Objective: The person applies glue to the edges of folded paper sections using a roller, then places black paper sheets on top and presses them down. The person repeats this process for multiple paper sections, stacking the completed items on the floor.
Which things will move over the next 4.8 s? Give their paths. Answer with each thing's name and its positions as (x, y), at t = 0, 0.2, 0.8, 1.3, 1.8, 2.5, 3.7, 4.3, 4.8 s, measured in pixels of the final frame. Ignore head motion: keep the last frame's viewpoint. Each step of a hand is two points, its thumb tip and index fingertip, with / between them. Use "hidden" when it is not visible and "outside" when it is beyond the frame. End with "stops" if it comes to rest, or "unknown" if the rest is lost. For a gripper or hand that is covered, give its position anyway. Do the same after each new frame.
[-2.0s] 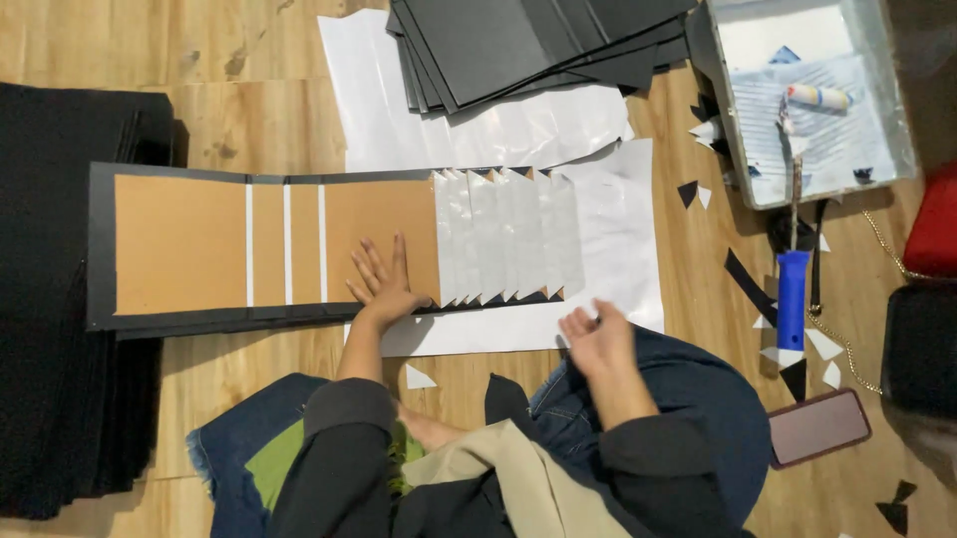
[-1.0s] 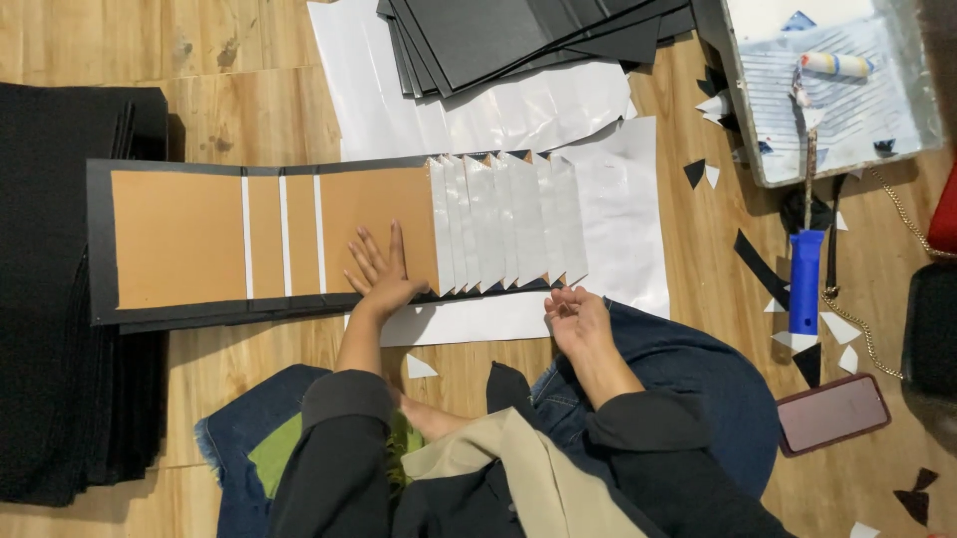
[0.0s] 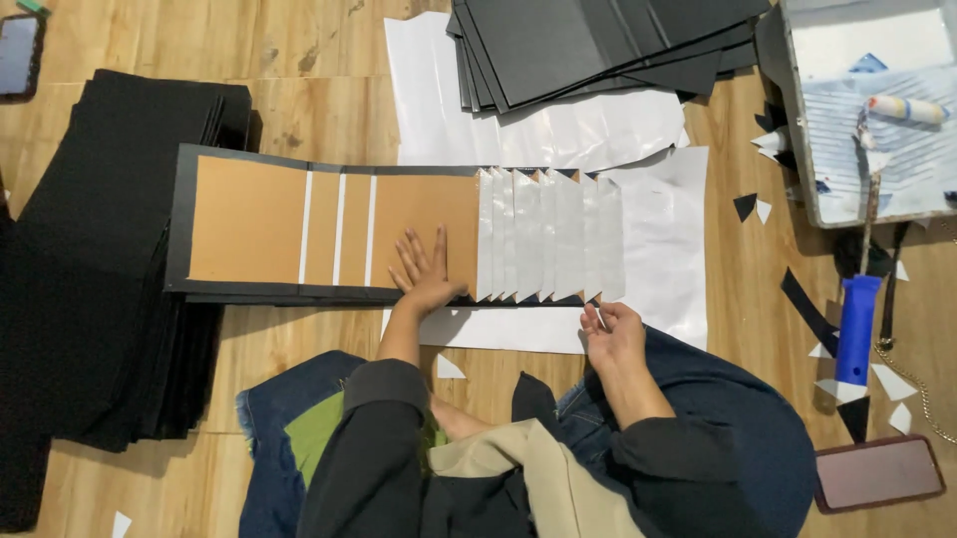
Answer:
left hand: (469, 291)/(440, 226) (471, 291)/(440, 226) (473, 289)/(440, 226) (473, 289)/(439, 225) (473, 290)/(440, 225) (458, 271)/(442, 228) (498, 267)/(510, 249) (260, 277)/(268, 266) (187, 280)/(174, 278)
right hand: (601, 309)/(610, 309) (603, 305)/(611, 308) (616, 304)/(617, 313) (609, 305)/(610, 309) (599, 302)/(604, 306) (587, 292)/(591, 300) (513, 350)/(504, 330) (454, 378)/(476, 368) (432, 298)/(433, 267)

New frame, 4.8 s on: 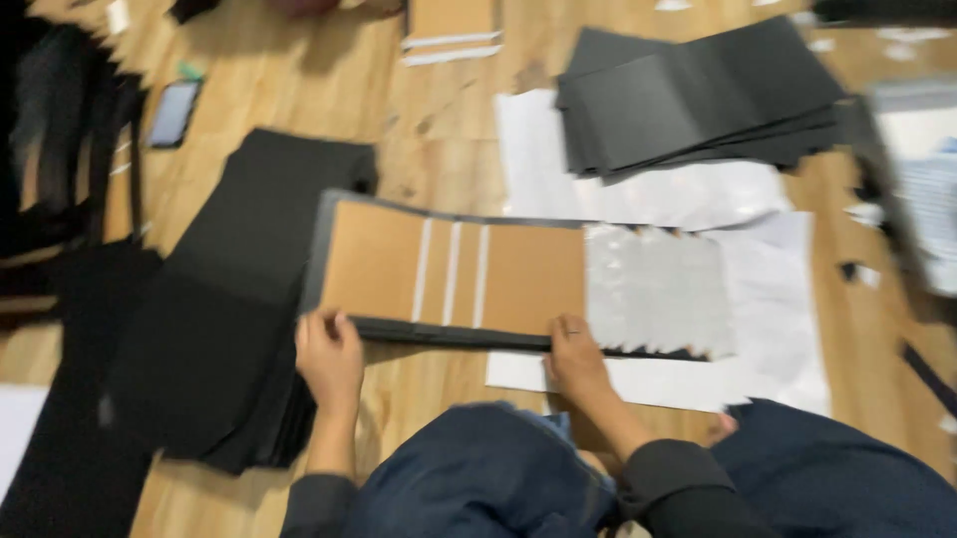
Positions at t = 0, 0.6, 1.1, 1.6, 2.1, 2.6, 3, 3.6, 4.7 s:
black folding cover with tan lining: (449, 275) (455, 276) (444, 293) (580, 218) (576, 253) (578, 243) (706, 95) (736, 91) (736, 91)
black folding cover with tan lining: hidden hidden hidden (428, 264) (428, 264) (428, 264) (428, 264) (428, 264) (563, 203)
left hand: (341, 318)/(331, 315) (323, 298)/(300, 300) (332, 380)/(333, 397) (520, 195)/(525, 183) (489, 292)/(480, 294) (467, 267)/(460, 266) (548, 134)/(535, 130) (418, 254)/(389, 218) (476, 213)/(475, 196)
right hand: (547, 350)/(552, 319) (546, 355)/(554, 323) (569, 341)/(545, 307) (559, 316)/(567, 328) (536, 333)/(541, 340) (630, 269)/(625, 292) (831, 122)/(867, 111) (706, 258)/(741, 240) (547, 296)/(560, 334)

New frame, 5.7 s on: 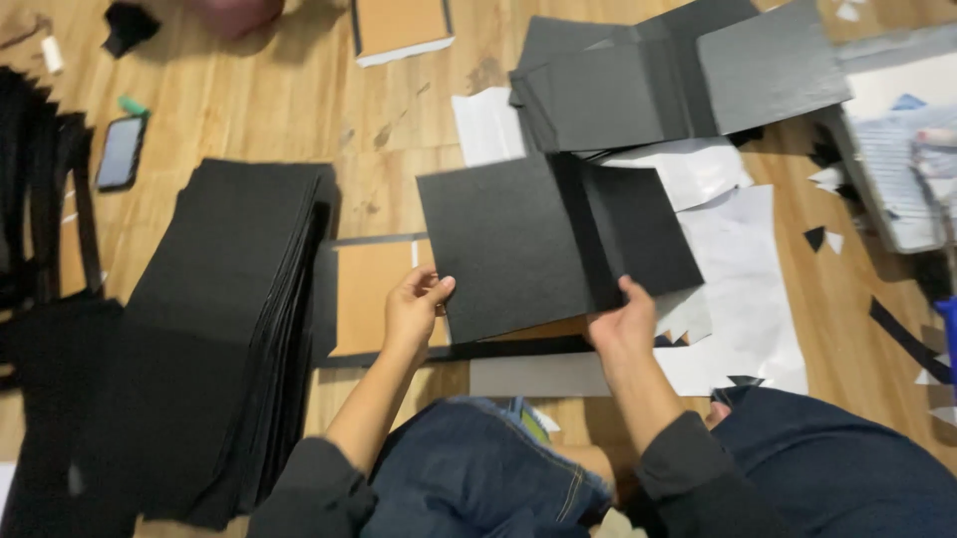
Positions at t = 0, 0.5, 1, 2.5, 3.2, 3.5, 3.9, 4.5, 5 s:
black folding cover with tan lining: (565, 239) outside (697, 101) (697, 101) (697, 101) hidden hidden hidden hidden
black folding cover with tan lining: (396, 287) (396, 287) (396, 287) (604, 254) (639, 154) (749, 21) (699, 86) stops
left hand: (452, 280)/(444, 271) (563, 63)/(548, 54) (403, 355)/(404, 297) (496, 300)/(483, 299) (529, 199)/(522, 197) (600, 30)/(589, 27) (497, 184)/(471, 166) (393, 350)/(387, 320) (349, 337)/(308, 327)
right hand: (629, 266)/(621, 265) (817, 53)/(807, 46) (535, 348)/(548, 296) (534, 305)/(555, 291) (758, 191)/(762, 186) outside (678, 195)/(690, 191) (539, 337)/(535, 318) (539, 357)/(536, 322)

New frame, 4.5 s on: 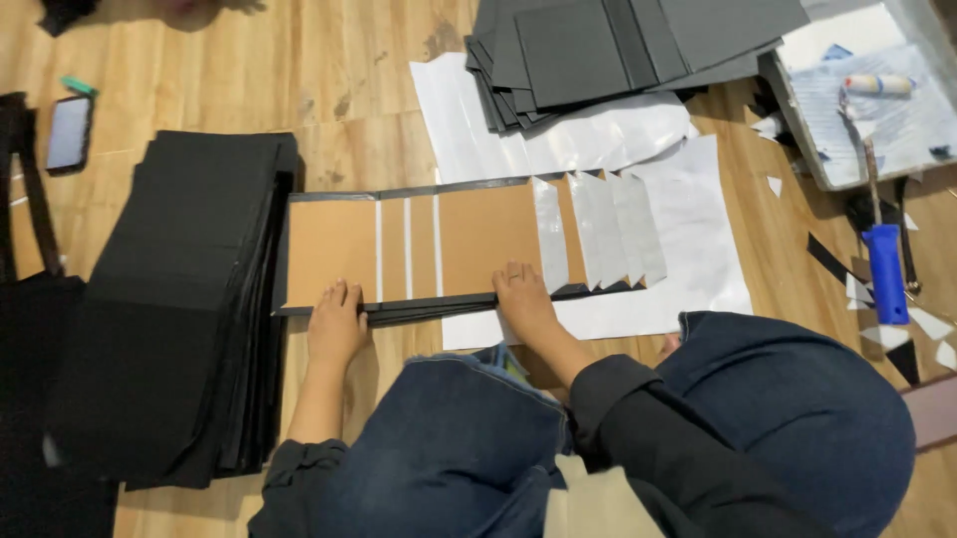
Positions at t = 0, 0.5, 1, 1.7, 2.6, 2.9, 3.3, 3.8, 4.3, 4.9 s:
black folding cover with tan lining: (411, 250) (411, 250) (418, 258) (423, 259) (538, 192) (540, 217) (535, 201) (677, 20) (642, 57) (642, 57)
left hand: (361, 316)/(353, 287) (316, 305)/(272, 296) (327, 308)/(281, 304) (315, 317)/(284, 324) (469, 213)/(464, 204) (467, 259)/(453, 267) (430, 224)/(423, 219) (490, 15)/(468, 9) (454, 192)/(432, 166) (383, 328)/(378, 294)
right hand: (504, 294)/(499, 276) (503, 311)/(498, 277) (517, 310)/(509, 273) (530, 287)/(518, 272) (527, 270)/(532, 291) (503, 293)/(511, 291) (600, 222)/(552, 226) (753, 42)/(816, 53) (612, 202)/(627, 184) (562, 287)/(568, 289)

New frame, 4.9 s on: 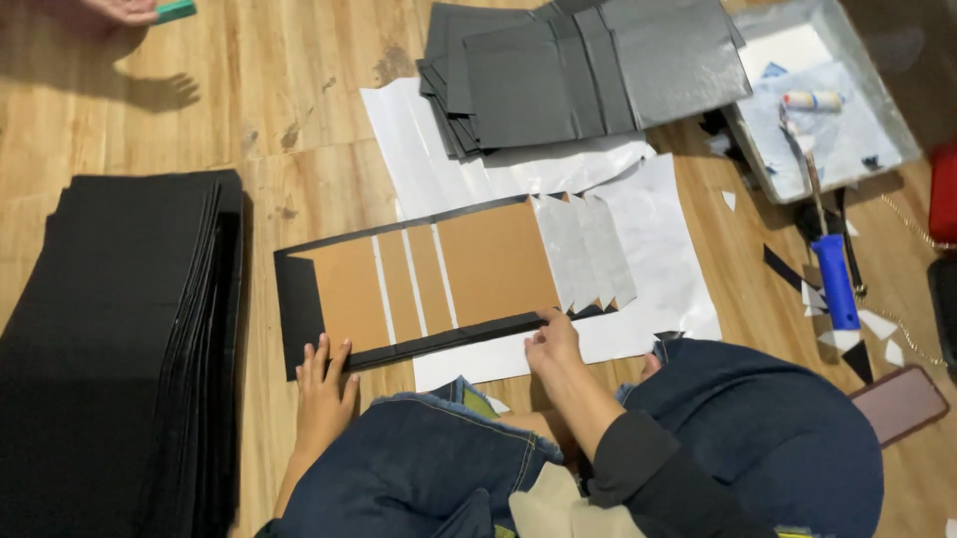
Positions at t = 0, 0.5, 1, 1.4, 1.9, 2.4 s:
stack of tan-lined covers with white flaps: (446, 278) (446, 278) (434, 269) (391, 107) outside (275, 71)
left hand: (356, 375)/(348, 339) (355, 375)/(350, 341) (354, 378)/(312, 341) (359, 378)/(294, 359) (350, 368)/(299, 341) (297, 378)/(268, 358)
right hand: (540, 313)/(546, 314) (545, 302)/(559, 313) (535, 287)/(538, 298) (439, 130)/(442, 127) outside (588, 250)/(581, 221)

